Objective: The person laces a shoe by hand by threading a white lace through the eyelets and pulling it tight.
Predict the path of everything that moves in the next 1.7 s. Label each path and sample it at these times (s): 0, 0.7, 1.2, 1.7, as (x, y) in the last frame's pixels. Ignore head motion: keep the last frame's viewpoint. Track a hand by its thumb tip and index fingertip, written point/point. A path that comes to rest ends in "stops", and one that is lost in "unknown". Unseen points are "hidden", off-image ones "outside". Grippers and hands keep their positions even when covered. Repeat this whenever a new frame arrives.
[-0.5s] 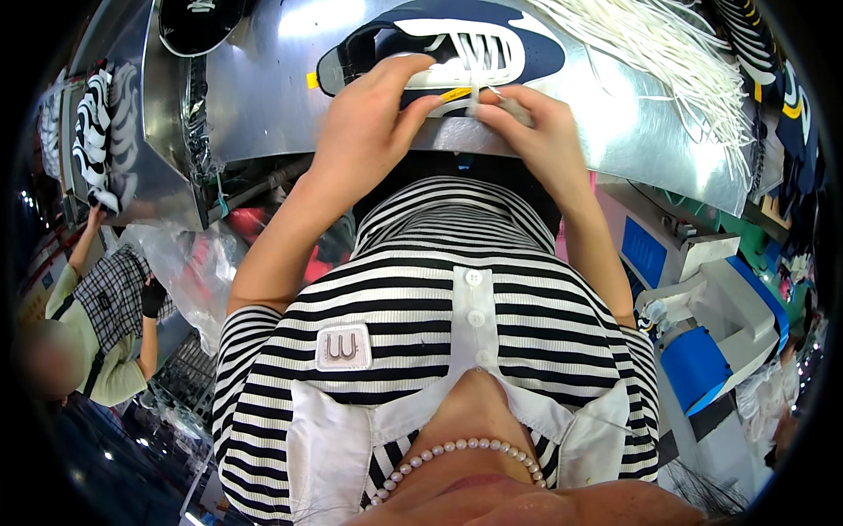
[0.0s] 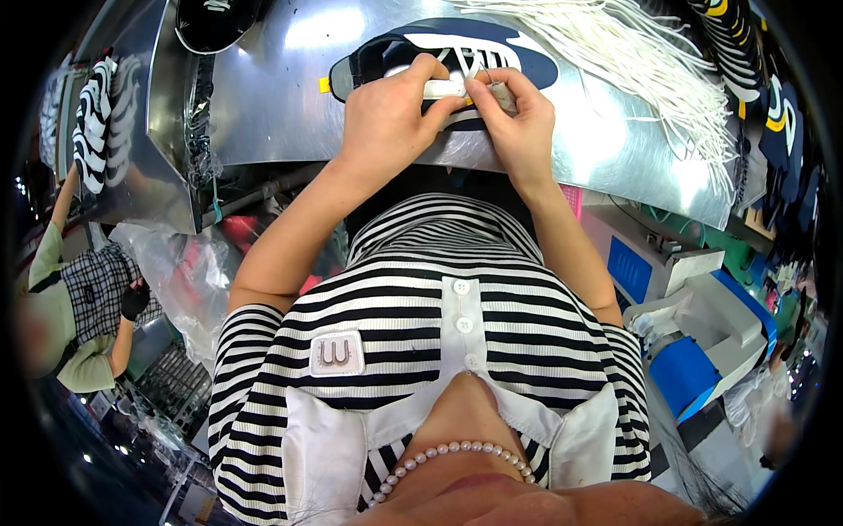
navy and white shoe upper: (443, 68) (447, 65) (452, 86) (420, 85)
white shoelace: (474, 66) (474, 68) (487, 94) (461, 84)
left hand: (460, 102)/(438, 81) (454, 111)/(461, 85) (460, 124)/(455, 106) (357, 134)/(352, 109)
right hand: (470, 85)/(474, 82) (467, 96)/(474, 100) (523, 61)/(521, 54) (486, 62)/(482, 54)

